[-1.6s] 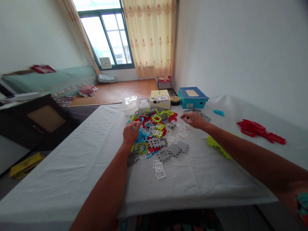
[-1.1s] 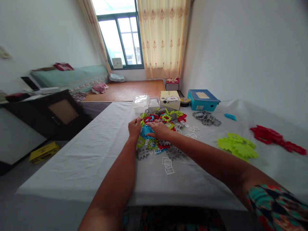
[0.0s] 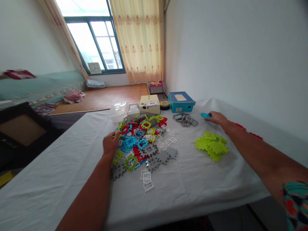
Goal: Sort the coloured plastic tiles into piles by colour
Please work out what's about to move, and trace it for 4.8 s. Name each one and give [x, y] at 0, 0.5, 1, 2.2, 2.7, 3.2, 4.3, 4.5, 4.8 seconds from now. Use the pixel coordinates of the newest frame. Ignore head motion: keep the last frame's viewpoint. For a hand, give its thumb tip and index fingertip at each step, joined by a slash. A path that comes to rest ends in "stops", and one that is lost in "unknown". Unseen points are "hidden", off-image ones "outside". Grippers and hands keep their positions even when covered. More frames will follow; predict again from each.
blue plastic tile: [130, 142] [130, 142] [127, 146] [208, 114] [207, 117] [207, 117] hidden hidden hidden
blue frame tile: [142, 144] [142, 144] [142, 144] [142, 144] [142, 144] [137, 143] [202, 118] [203, 114] [209, 116]
right hand: [205, 115]/[206, 112] [174, 122]/[172, 118] [131, 151]/[126, 143] [206, 113]/[211, 111] [181, 114]/[180, 112] [144, 146]/[141, 147] [202, 118]/[201, 115] [201, 117]/[200, 114] [178, 129]/[175, 126]

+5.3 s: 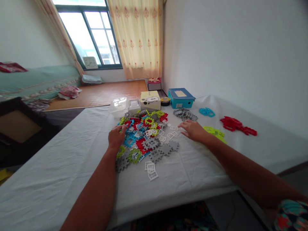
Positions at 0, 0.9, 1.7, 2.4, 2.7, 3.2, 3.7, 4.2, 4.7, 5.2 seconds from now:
white window piece: [170, 136] [170, 136] [170, 136] [170, 136] [170, 136] [170, 136] [170, 136] [170, 136] [170, 135] [174, 128]
left hand: [124, 126]/[127, 129] [126, 127]/[126, 129] [127, 129]/[127, 130] [131, 128]/[131, 130] [131, 128]/[131, 131] [133, 129]/[132, 131] stops
right hand: [182, 133]/[179, 129] [225, 122]/[223, 120] [202, 117]/[198, 115] [182, 134]/[180, 127] [177, 129]/[175, 128] [176, 130]/[174, 129] [176, 136]/[175, 134] [179, 133]/[178, 131] [169, 138]/[169, 134] [171, 128]/[170, 127]

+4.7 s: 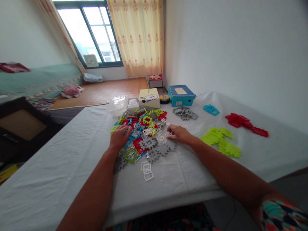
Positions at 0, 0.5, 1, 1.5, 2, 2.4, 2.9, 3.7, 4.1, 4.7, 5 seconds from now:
white window piece: [168, 134] [172, 126] hidden hidden hidden hidden hidden hidden hidden hidden hidden
white window piece: [163, 121] [163, 121] [163, 120] [177, 120] [183, 125] hidden hidden hidden hidden hidden hidden
white window piece: [159, 132] [159, 132] [159, 132] [159, 132] [160, 131] [170, 124] hidden hidden hidden hidden hidden
right hand: [168, 137]/[168, 133] [169, 127]/[169, 125] [167, 121]/[160, 120] [172, 118]/[173, 119] [159, 127]/[159, 127] [168, 123]/[169, 124] [168, 124]/[168, 125] [157, 141]/[154, 135] [156, 139]/[156, 138] [164, 139]/[164, 135] [163, 141]/[163, 137]

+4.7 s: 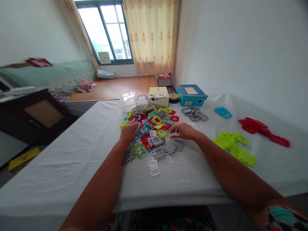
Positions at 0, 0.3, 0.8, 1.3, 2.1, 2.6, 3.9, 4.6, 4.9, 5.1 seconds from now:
grey studded tile: [170, 148] [170, 148] [170, 148] [176, 128] [194, 114] hidden hidden hidden hidden hidden
smooth grey tile: [179, 145] [179, 145] [179, 145] [179, 145] [178, 145] [191, 115] [194, 114] hidden hidden hidden
grey perforated tile: [154, 141] [154, 141] [154, 141] [154, 141] [154, 141] [154, 141] [161, 126] [190, 112] [191, 113] hidden
left hand: [141, 125]/[141, 128] [141, 125]/[141, 128] [148, 129]/[148, 132] [148, 129]/[147, 132] [147, 129]/[147, 132] [147, 129]/[147, 132] [147, 129]/[148, 130] [146, 128]/[147, 129] [149, 132]/[149, 127] [149, 134]/[149, 127]
right hand: [171, 137]/[171, 134] [170, 139]/[170, 135] [174, 147]/[168, 139] [175, 125]/[175, 125] [183, 149]/[175, 139] [185, 113]/[188, 115] [164, 128]/[160, 127] [194, 111]/[195, 108] [171, 123]/[168, 121] [168, 129]/[163, 128]

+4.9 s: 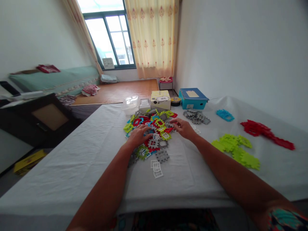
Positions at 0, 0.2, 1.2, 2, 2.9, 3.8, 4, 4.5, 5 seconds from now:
grey perforated tile: [154, 143] [154, 143] [154, 143] [154, 144] [191, 117] [195, 116] hidden hidden hidden
grey ring tile: [164, 144] [164, 144] [164, 144] [164, 144] [164, 144] [164, 143] [166, 137] [194, 115] [195, 115]
right hand: [173, 125]/[171, 123] [171, 131]/[166, 130] [196, 109]/[199, 111] [156, 150]/[152, 141] [188, 114]/[188, 116] [168, 149]/[166, 146] [168, 137]/[167, 136] [195, 112]/[197, 109] [167, 141]/[168, 134]

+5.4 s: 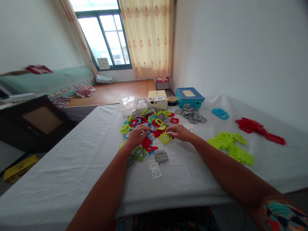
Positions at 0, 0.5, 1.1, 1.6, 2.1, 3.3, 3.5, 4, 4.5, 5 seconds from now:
grey studded tile: [161, 157] [161, 157] [161, 157] [161, 157] [161, 157] [161, 157] [163, 156] [178, 131] [196, 113] [189, 111]
lime green tile: [165, 138] [165, 131] [228, 138] hidden hidden hidden hidden hidden hidden hidden
left hand: [149, 131]/[151, 131] [148, 132]/[151, 131] [148, 132]/[151, 131] [149, 132]/[151, 131] [150, 133]/[153, 133] [153, 161]/[154, 157] [157, 176]/[157, 164] [162, 160]/[162, 154] [162, 160]/[164, 155] [165, 159]/[167, 154]
right hand: [167, 134]/[165, 133] [168, 130]/[167, 130] [240, 138]/[237, 131] [221, 143]/[221, 128] [194, 139]/[189, 131] [178, 136]/[175, 134] [167, 160]/[163, 154] [181, 130]/[179, 128] [196, 114]/[198, 110] [192, 119]/[193, 110]

